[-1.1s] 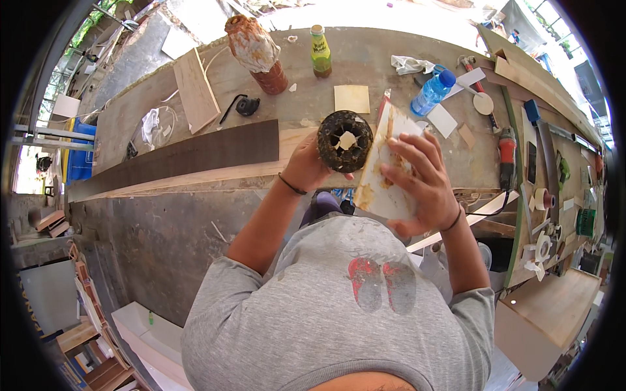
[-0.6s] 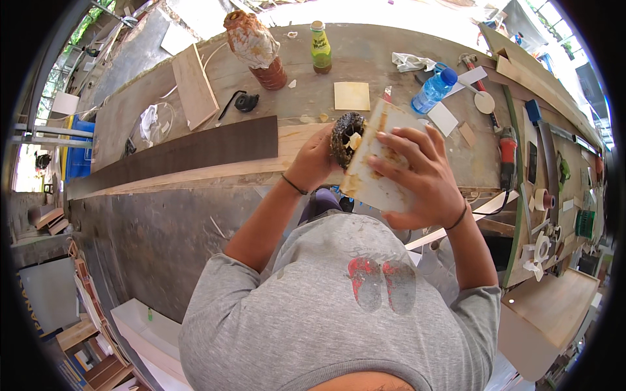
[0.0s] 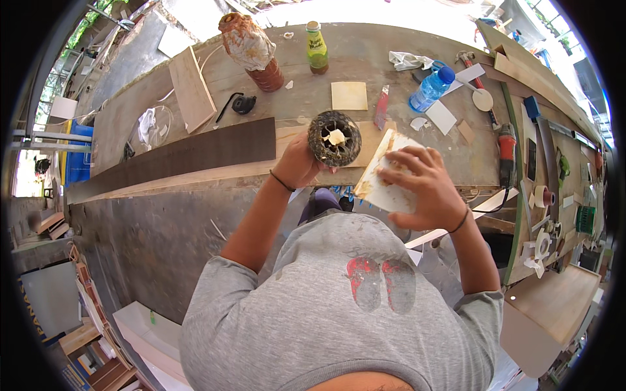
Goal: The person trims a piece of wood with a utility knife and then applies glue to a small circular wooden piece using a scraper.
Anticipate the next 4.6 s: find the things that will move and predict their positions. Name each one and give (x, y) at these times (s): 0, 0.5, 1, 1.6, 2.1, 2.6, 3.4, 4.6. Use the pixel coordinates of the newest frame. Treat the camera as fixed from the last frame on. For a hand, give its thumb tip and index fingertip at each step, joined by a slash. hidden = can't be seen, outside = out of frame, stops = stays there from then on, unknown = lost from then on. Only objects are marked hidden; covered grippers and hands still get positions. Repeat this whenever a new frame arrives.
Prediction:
round dark glue-crusted container: (335, 138) (339, 149) (336, 138) (342, 149) (344, 147) (342, 154) (350, 155) (345, 130)
white glue-stained scraper: (390, 173) (374, 168) (367, 151) (380, 154) (375, 158) (396, 150) (405, 169) (359, 172)
left hand: (319, 132)/(338, 131) (340, 153)/(348, 135) (354, 158)/(352, 131) (349, 139)/(368, 135) (362, 162)/(372, 141) (345, 149)/(359, 140) (349, 157)/(363, 146) (322, 113)/(336, 123)
right hand: (398, 214)/(385, 175) (377, 218)/(361, 176) (380, 202)/(363, 157) (385, 209)/(374, 165) (388, 211)/(370, 170) (407, 201)/(390, 163) (416, 208)/(403, 176) (361, 204)/(360, 166)

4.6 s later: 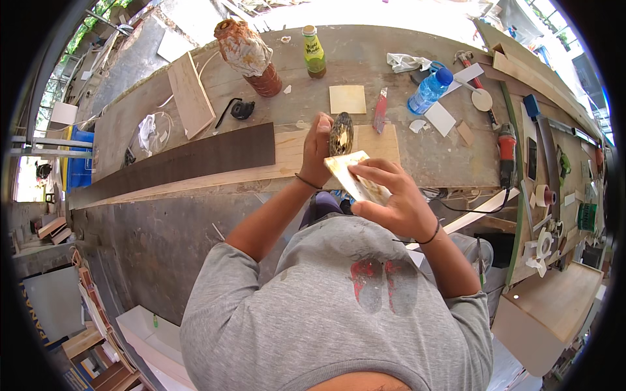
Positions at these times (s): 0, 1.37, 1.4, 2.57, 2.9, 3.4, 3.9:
round dark glue-crusted container: (341, 136) (338, 137) (338, 138) (320, 108) (311, 113) (302, 111) (302, 111)
white glue-stained scraper: (357, 178) (355, 169) (356, 173) (409, 169) (412, 168) (390, 141) (262, 26)
left hand: (320, 118)/(333, 129) (323, 128)/(348, 126) (318, 128)/(341, 124) (306, 106)/(306, 111) (303, 115)/(300, 120) (296, 103)/(294, 104) (246, 125)/(249, 125)
right hand: (359, 209)/(358, 171) (349, 211)/(350, 168) (350, 215)/(351, 173) (443, 185)/(414, 156) (457, 183)/(428, 152) (438, 146)/(406, 121) (258, 50)/(266, 15)

